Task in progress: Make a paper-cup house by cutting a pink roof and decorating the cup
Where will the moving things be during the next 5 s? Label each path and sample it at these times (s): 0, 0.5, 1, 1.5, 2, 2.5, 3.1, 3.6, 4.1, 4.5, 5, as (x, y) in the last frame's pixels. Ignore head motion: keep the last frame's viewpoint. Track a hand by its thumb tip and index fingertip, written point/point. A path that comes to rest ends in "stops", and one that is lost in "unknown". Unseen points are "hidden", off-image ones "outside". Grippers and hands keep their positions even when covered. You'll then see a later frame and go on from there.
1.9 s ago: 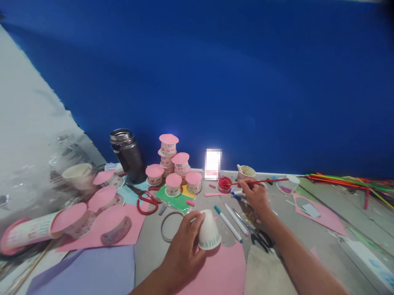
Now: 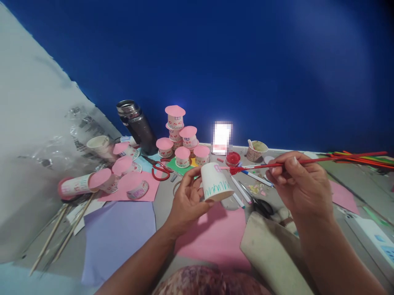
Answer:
white paper cup with drawings: (215, 181) (215, 183) (217, 181) (218, 191) (206, 184) (206, 186) stops
long red paintbrush: (295, 162) (265, 202) (243, 201) (240, 204) (269, 167) (259, 175) (261, 179) stops
left hand: (216, 201)/(202, 170) (215, 207)/(209, 171) (213, 209)/(204, 163) (217, 211)/(207, 170) (201, 198)/(202, 169) (203, 202)/(204, 174) stops
right hand: (286, 158)/(278, 163) (236, 192)/(235, 161) (223, 201)/(223, 167) (222, 212)/(218, 173) (282, 162)/(254, 156) (253, 172)/(243, 178) (249, 179)/(237, 185) (250, 177)/(240, 182) (250, 177)/(240, 183) (251, 177)/(240, 183) (253, 175)/(242, 181)

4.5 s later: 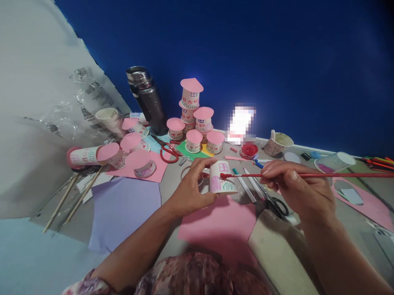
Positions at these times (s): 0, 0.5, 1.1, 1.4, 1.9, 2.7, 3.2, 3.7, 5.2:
long red paintbrush: (302, 175) (303, 175) (303, 175) (305, 175) (305, 178) (305, 177) (308, 175) (314, 174) (313, 176)
right hand: (284, 172)/(266, 177) (287, 170)/(270, 175) (288, 172)/(269, 177) (292, 171)/(272, 176) (291, 174)/(270, 179) (289, 174)/(270, 178) (295, 171)/(277, 177) (302, 170)/(283, 175) (301, 175)/(280, 180)

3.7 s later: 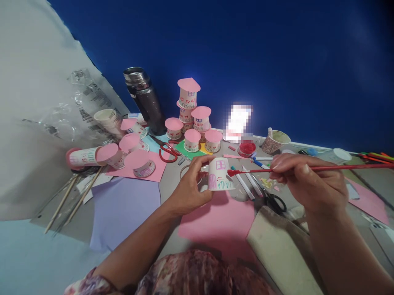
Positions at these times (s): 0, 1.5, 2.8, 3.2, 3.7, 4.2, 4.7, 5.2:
white paper cup with drawings: (220, 175) (225, 177) (225, 178) (226, 178) (227, 179) (226, 179) (227, 179) (223, 175)
long red paintbrush: (307, 169) (307, 171) (309, 168) (308, 169) (309, 170) (311, 169) (317, 169) (323, 164)
left hand: (215, 191)/(217, 159) (218, 197)/(221, 163) (222, 199)/(220, 163) (222, 200)/(222, 164) (222, 201)/(222, 165) (222, 202)/(221, 165) (222, 202)/(221, 165) (221, 198)/(217, 157)
right hand: (296, 166)/(278, 171) (295, 171)/(275, 175) (295, 168)/(279, 171) (293, 168)/(275, 172) (292, 168)/(274, 171) (294, 168)/(276, 171) (304, 169)/(284, 171) (313, 161)/(293, 165)

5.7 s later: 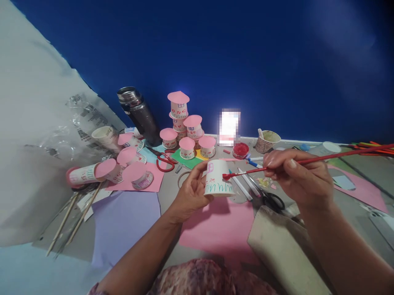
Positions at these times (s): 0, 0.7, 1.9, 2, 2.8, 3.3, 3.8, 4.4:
left hand: (218, 198)/(211, 163) (219, 199)/(212, 164) (220, 202)/(212, 165) (219, 202)/(213, 165) (218, 201)/(212, 164) (219, 202)/(213, 165) (220, 203)/(214, 166) (221, 203)/(217, 168)

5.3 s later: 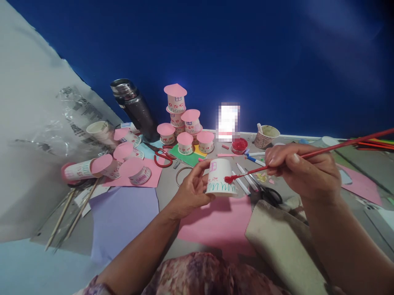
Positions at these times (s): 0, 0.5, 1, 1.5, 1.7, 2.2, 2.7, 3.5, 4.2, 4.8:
white paper cup with drawings: (221, 177) (221, 178) (221, 178) (219, 176) (216, 174) (216, 171) (212, 168) (221, 177) stops
long red paintbrush: (305, 156) (309, 155) (312, 154) (312, 150) (304, 149) (288, 141) (281, 133) (299, 179) (295, 180) (299, 182)
left hand: (220, 198)/(216, 163) (220, 199)/(216, 163) (221, 199)/(217, 162) (217, 198)/(213, 160) (214, 197)/(211, 158) (216, 189)/(210, 158) (212, 186)/(207, 156) (220, 195)/(215, 163) stops
right hand: (288, 157)/(274, 165) (294, 153)/(279, 161) (295, 154)/(280, 162) (301, 148)/(286, 154) (282, 153)/(279, 150) (274, 138)/(270, 145) (277, 127)/(272, 137) (276, 173)/(268, 176) (272, 174)/(265, 177) (275, 176)/(268, 180)

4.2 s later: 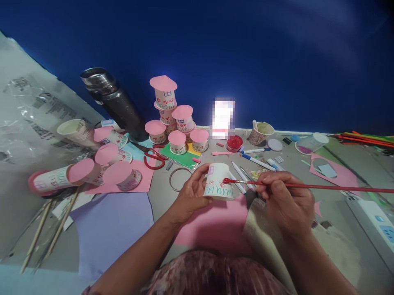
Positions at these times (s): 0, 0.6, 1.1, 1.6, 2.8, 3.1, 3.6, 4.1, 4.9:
long red paintbrush: (295, 186) (300, 188) (303, 186) (260, 215) (291, 193) stops
left hand: (218, 202)/(212, 166) (216, 204)/(211, 166) (218, 205)/(211, 166) (222, 212)/(215, 166) (213, 192)/(208, 163) (214, 194)/(210, 165) (215, 195)/(211, 166) stops
right hand: (272, 179)/(264, 182) (275, 182)/(267, 185) (292, 175)/(276, 173) (227, 208)/(233, 169) (265, 187)/(256, 186) (262, 188)/(253, 190) (264, 187)/(255, 190) (262, 187)/(253, 188) (262, 188)/(252, 190)

